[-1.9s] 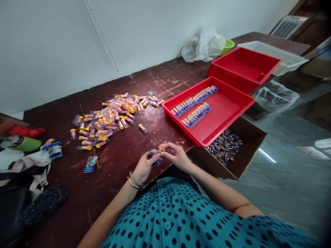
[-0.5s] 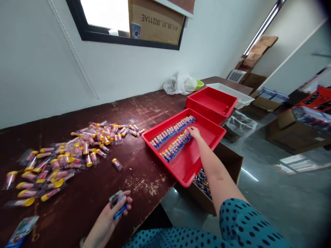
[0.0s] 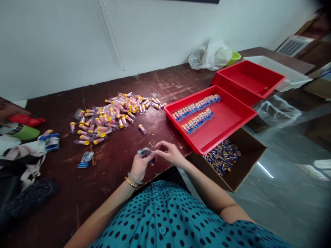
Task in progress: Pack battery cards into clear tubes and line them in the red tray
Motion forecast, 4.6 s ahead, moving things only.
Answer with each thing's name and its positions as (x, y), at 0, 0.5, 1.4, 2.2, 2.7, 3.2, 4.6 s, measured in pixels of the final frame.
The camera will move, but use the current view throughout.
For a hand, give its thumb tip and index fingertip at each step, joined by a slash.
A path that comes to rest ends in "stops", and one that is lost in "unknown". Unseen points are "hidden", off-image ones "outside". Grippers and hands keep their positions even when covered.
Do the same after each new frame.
stack of blue cards: (146, 154) (133, 161) (132, 162) (137, 164) (143, 160) (148, 157) (140, 161)
clear-wrapped pink tube with yellow cap: (142, 129) (141, 128) (147, 149) (153, 151) (153, 158) (157, 156) hidden
left hand: (156, 153)/(153, 152) (138, 159)/(138, 160) (144, 163)/(141, 163) (149, 166)/(147, 166) (152, 160)/(153, 157) (157, 157)/(158, 152) (147, 155)/(147, 159)
right hand: (157, 151)/(156, 149) (139, 131)/(138, 125) (147, 148)/(148, 141) (155, 148)/(157, 141) (152, 159)/(153, 153) (156, 168)/(159, 142) unknown

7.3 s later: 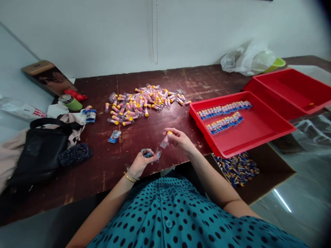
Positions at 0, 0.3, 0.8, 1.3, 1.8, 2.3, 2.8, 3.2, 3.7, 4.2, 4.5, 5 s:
stack of blue cards: (148, 154) (147, 154) (154, 155) (163, 150) (172, 146) (163, 143) (157, 143) (146, 155) (123, 165) (132, 151) (133, 154) (145, 156)
clear-wrapped pink tube with yellow cap: (165, 141) (162, 145) (161, 152) (169, 149) (177, 146) (249, 113) (242, 117) stops
clear-wrapped pink tube with yellow cap: hidden hidden hidden hidden hidden hidden (179, 101) (179, 101) (177, 101) (175, 118) (161, 137) (160, 147)
left hand: (159, 157)/(153, 156) (160, 159)/(154, 157) (160, 150)/(161, 151) (171, 150)/(170, 148) (179, 145)/(177, 145) (170, 138)/(169, 143) (164, 140)/(164, 142) (152, 150)/(153, 153) (128, 157)/(132, 159) (137, 147)/(139, 148) (141, 149)/(140, 151) (153, 154)/(152, 154)
right hand: (168, 136)/(164, 131) (164, 142)/(162, 136) (162, 149)/(164, 146) (172, 150)/(171, 146) (183, 145)/(181, 141) (250, 106)/(248, 108) (200, 102)/(196, 100) (146, 144)/(144, 143) (175, 100)/(177, 98) (174, 120)/(174, 116) (156, 137)/(157, 138) (155, 145)/(156, 146)

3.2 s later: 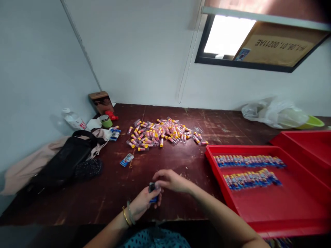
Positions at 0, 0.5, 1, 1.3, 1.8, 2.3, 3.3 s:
stack of blue cards: (154, 192) (129, 196) (141, 183) (141, 186) (152, 193) (152, 195) (169, 197)
clear-wrapped pink tube with yellow cap: (197, 140) (195, 138) (190, 156) (173, 175) (170, 187) (172, 184) (176, 195)
left hand: (162, 190)/(162, 193) (136, 190)/(139, 192) (148, 181)/(149, 181) (151, 184)/(149, 185) (161, 194)/(159, 193) (162, 204)/(155, 199) (179, 199)/(177, 198)
right hand: (157, 180)/(154, 177) (193, 138)/(196, 135) (189, 158)/(190, 153) (168, 174)/(168, 174) (165, 184)/(166, 184) (177, 181)/(176, 171) (180, 196)/(179, 192)

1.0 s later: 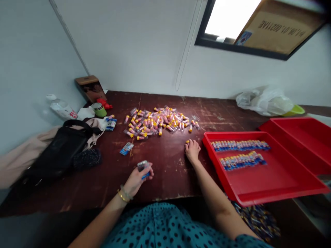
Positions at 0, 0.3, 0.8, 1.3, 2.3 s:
stack of blue cards: (144, 169) (144, 173) (156, 178) (155, 180) (172, 180)
clear-wrapped pink tube with yellow cap: (189, 143) (173, 161) (172, 172) (174, 168) (179, 178)
left hand: (151, 167)/(151, 167) (154, 170)/(151, 171) (165, 178)/(162, 178) (166, 187)/(159, 183) (182, 181)/(179, 180)
right hand: (188, 145)/(188, 141) (169, 160)/(169, 160) (168, 169)/(168, 169) (180, 166)/(178, 157) (182, 179)/(181, 176)

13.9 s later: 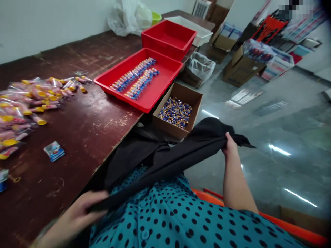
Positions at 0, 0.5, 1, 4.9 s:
black cloth garment: (168, 153) (116, 162) (155, 147) hidden
right hand: (227, 132)/(223, 132) (187, 125)/(188, 130) (199, 125)/(201, 126) unknown

